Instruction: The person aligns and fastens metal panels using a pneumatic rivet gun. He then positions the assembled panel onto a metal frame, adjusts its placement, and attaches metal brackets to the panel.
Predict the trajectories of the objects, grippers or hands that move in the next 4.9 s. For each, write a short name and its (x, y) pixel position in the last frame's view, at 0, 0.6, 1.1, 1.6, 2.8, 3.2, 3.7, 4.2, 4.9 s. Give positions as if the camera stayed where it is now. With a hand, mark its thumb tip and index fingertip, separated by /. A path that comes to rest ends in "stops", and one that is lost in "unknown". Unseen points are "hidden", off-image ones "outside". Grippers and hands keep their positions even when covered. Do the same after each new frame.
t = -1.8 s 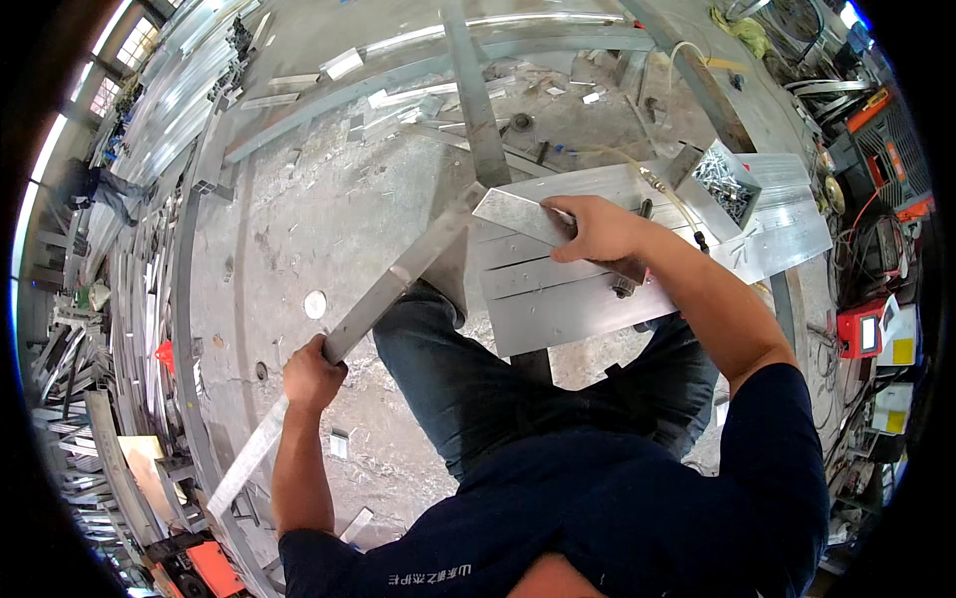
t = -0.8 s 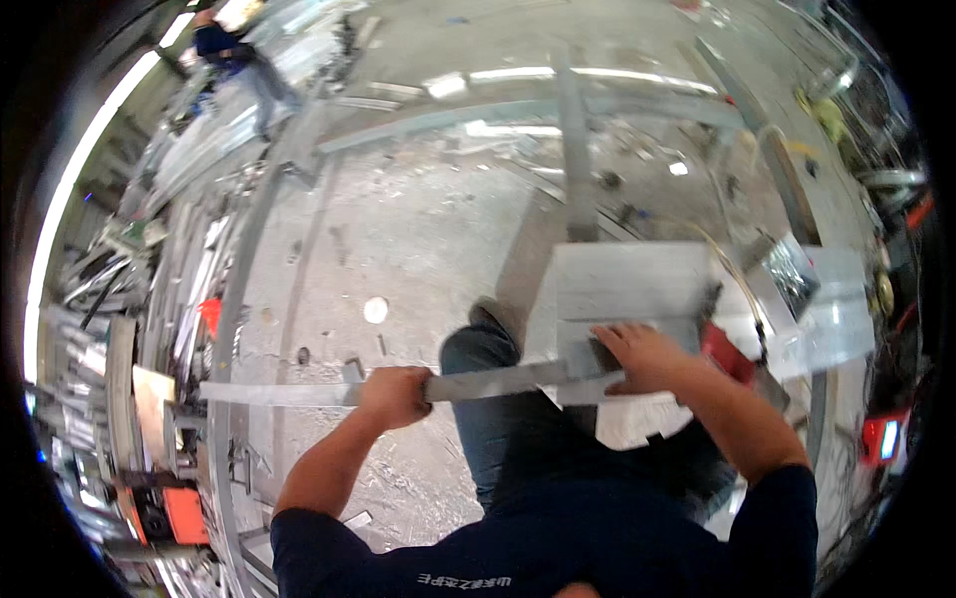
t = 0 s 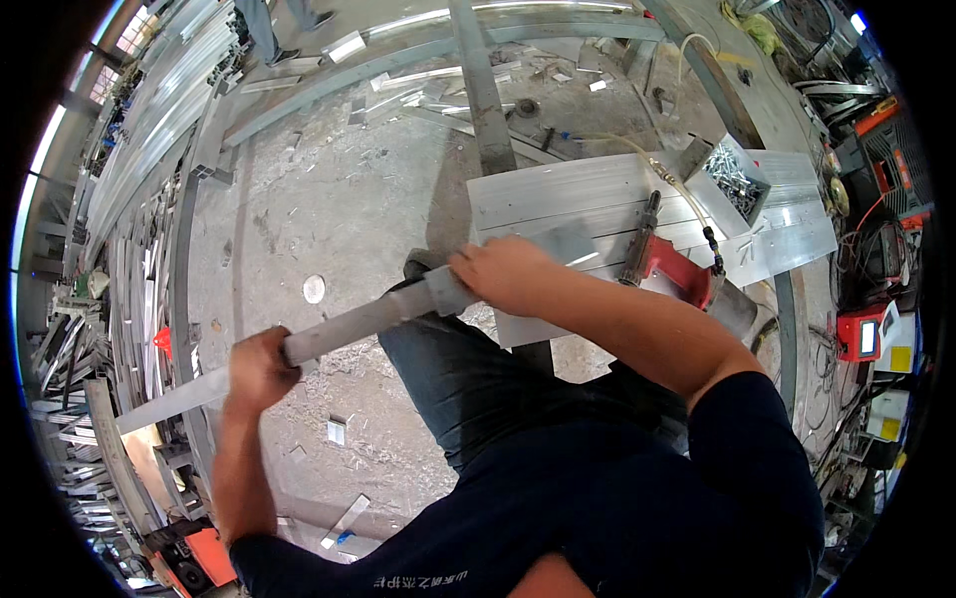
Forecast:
long flat metal bar: (311, 344) (224, 295) (255, 283) (332, 256) (380, 248) (382, 250) (386, 253) (411, 261) (418, 264)
short gray metal bracket: (511, 268) (397, 236) (408, 236) (457, 234) hidden hidden hidden hidden hidden
left hand: (289, 364)/(285, 348) (184, 313)/(187, 298) (219, 294)/(219, 285) (313, 269)/(312, 259) (364, 260)/(362, 246) (366, 263)/(363, 248) (376, 264)/(374, 252) (400, 272)/(399, 258) (408, 271)/(408, 258)
right hand: (477, 283)/(469, 269) (367, 247)/(360, 237) (379, 241)/(370, 232) (493, 272)/(483, 224) (553, 343)/(551, 310) (553, 343)/(553, 310) (552, 347)/(552, 314) (555, 355)/(552, 314) (555, 363)/(552, 324)

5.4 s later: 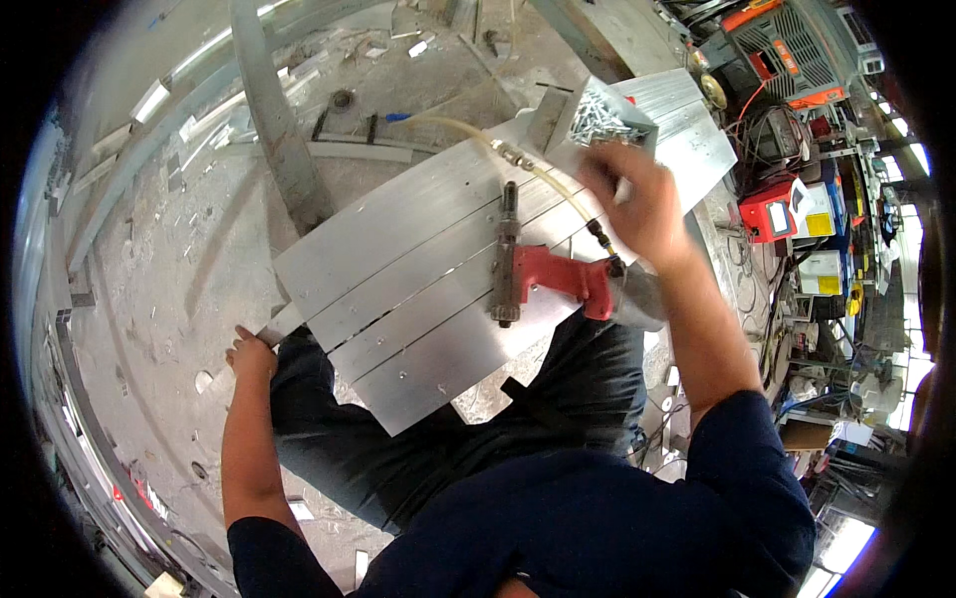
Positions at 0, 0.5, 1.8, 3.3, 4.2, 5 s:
small silver blind rivet: hidden hidden (339, 257) hidden hidden (370, 207)
small silver blind rivet: hidden hidden hidden hidden (611, 108) (495, 167)
right hand: (583, 185)/(583, 164) (606, 136)/(614, 135) (341, 263)/(346, 255) (613, 121)/(620, 121) (613, 110)/(616, 110) (495, 176)/(508, 175)

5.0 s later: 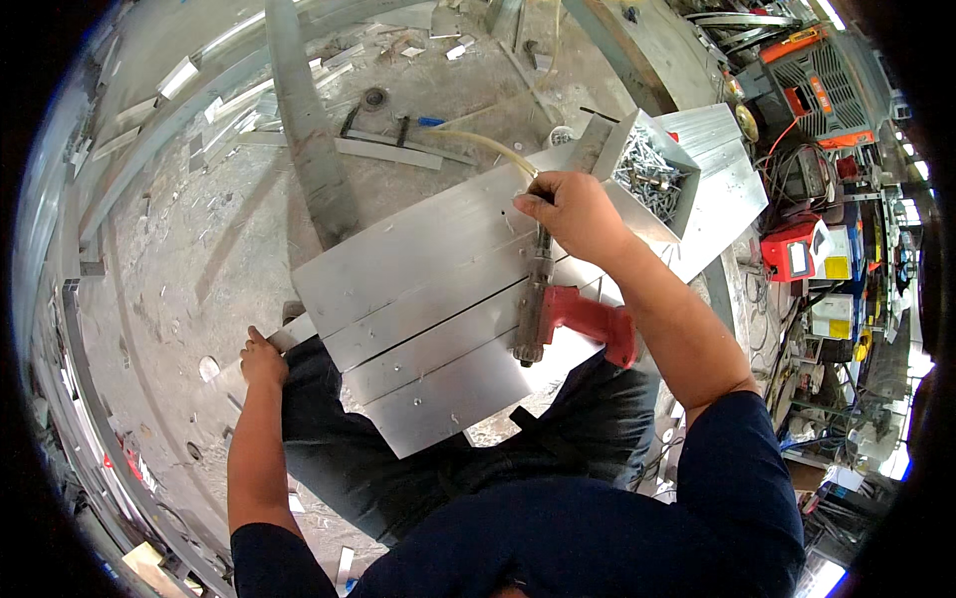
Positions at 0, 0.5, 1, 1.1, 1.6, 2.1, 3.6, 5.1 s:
long flat metal bar: (284, 339) (271, 358) (266, 362) (269, 362) (274, 361) (276, 357) (278, 353) (282, 351)
left hand: (272, 355)/(248, 329) (266, 363)/(257, 353) stops
right hand: (522, 206)/(535, 204) (523, 193)/(520, 190) (519, 193)/(513, 187) (519, 197)/(515, 190) (521, 201)/(519, 196) (522, 213)/(521, 203) (528, 206)/(527, 200) (525, 198)/(524, 191)

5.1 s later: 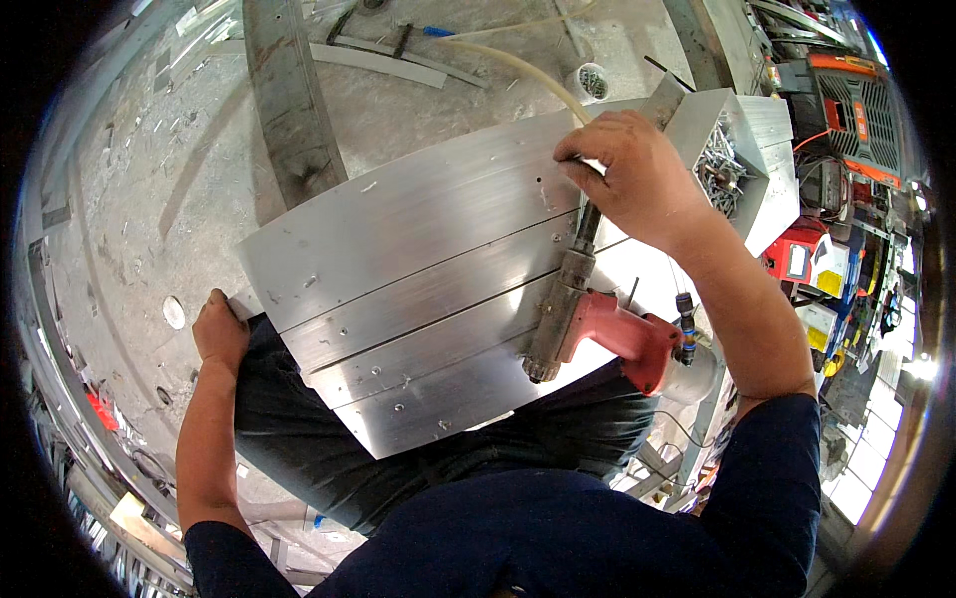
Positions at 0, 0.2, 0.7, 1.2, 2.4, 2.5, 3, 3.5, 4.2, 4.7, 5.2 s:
long flat metal bar: (243, 305) (246, 304) (251, 298) (257, 296) (262, 281) stops
red pneumatic rivet gun: (615, 327) (615, 327) (615, 327) (615, 327) (696, 360) (714, 340) (699, 300) (701, 301) (702, 304) (684, 283) (680, 284)
left hand: (230, 317)/(222, 306) (231, 318)/(222, 305) (234, 316)/(223, 302) (232, 309)/(225, 300) (236, 296)/(231, 288) stops
right hand: (573, 165)/(573, 154) (569, 180)/(572, 170) (572, 180)/(585, 171) (566, 179)/(570, 172) (648, 320)/(657, 295) (683, 276)/(676, 270) (654, 213)/(656, 221) (651, 211)/(652, 222) (649, 209)/(659, 220) (616, 201)/(634, 209) (613, 202)/(637, 211)

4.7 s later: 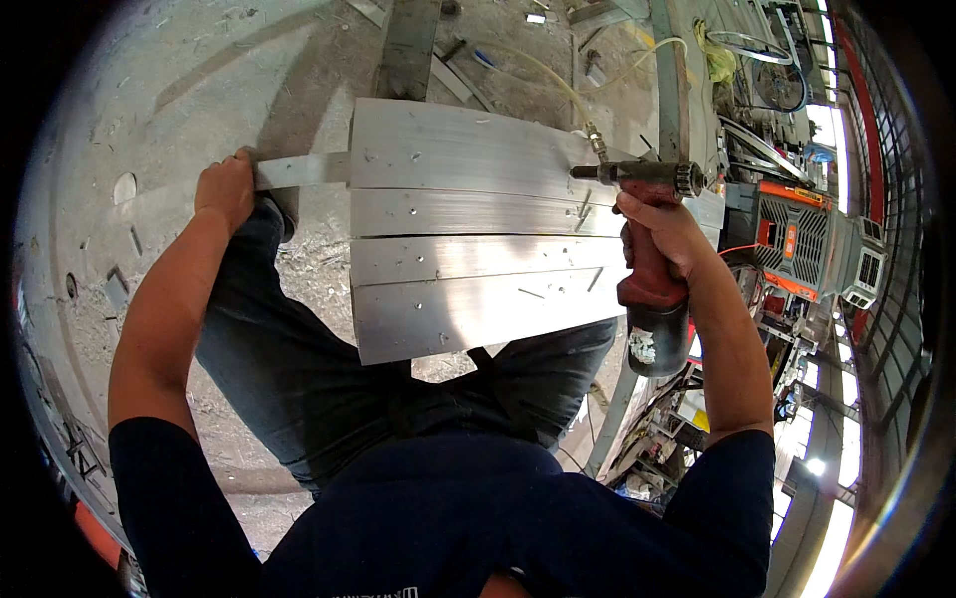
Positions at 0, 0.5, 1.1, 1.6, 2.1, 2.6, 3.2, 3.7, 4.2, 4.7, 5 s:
long flat metal bar: (281, 173) (283, 173) (282, 173) (280, 171) (281, 170) (223, 184) (232, 180) (231, 174) stops
red pneumatic rivet gun: (653, 251) (652, 250) (652, 251) (653, 250) (681, 269) (636, 288) (560, 262) (567, 252) stops
small silver blind rivet: (481, 123) (481, 123) (481, 123) (481, 123) (481, 123) (481, 123) (465, 131) (451, 138) (442, 159) (436, 155) (426, 158)
left hand: (237, 180)/(239, 167) (236, 180)/(239, 166) (240, 183)/(240, 166) (238, 181)/(239, 166) (238, 180)/(239, 164) (303, 110)/(311, 124) (390, 126)/(391, 137) (394, 125)/(395, 140) (399, 131)/(402, 146) stops
right hand: (621, 195)/(623, 210) (619, 195)/(626, 210) (620, 200)/(621, 202) (620, 196)/(622, 209) (658, 210)/(657, 224) (608, 261)/(618, 235) (553, 274)/(567, 231) (446, 144)/(453, 132) (448, 166)/(452, 155) (439, 157)/(439, 149) (436, 164)/(433, 152)

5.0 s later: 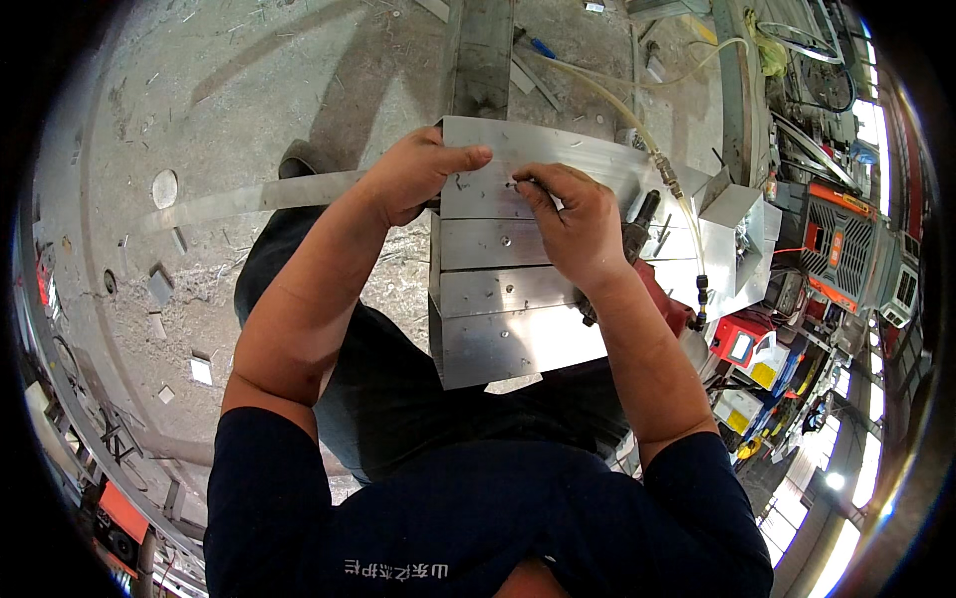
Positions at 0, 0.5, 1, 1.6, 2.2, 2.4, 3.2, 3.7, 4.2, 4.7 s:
long flat metal bar: (291, 193) (296, 191) (288, 195) (279, 199) (279, 201) (280, 200) (284, 199) (273, 200) stops
red pneumatic rivet gun: (654, 292) (654, 292) (654, 292) (654, 292) (654, 292) (641, 296) (681, 336) (683, 338) (679, 295) (670, 285)
left hand: (489, 151)/(490, 161) (491, 145)/(489, 160) (490, 149)/(488, 158) (497, 151)/(494, 158) (499, 151)/(497, 157) (500, 151)/(497, 152) (497, 145)/(487, 146) (504, 143)/(489, 143) (509, 146)/(499, 142) (514, 147)/(503, 142)
right hand: (528, 190)/(524, 175) (526, 210)/(523, 191) (533, 189)/(538, 179) (523, 190)/(523, 179) (553, 207)/(562, 173) (640, 263)/(656, 234) (672, 272)/(657, 260) (626, 287)/(639, 259) (634, 232)/(633, 218) (623, 237)/(623, 221)

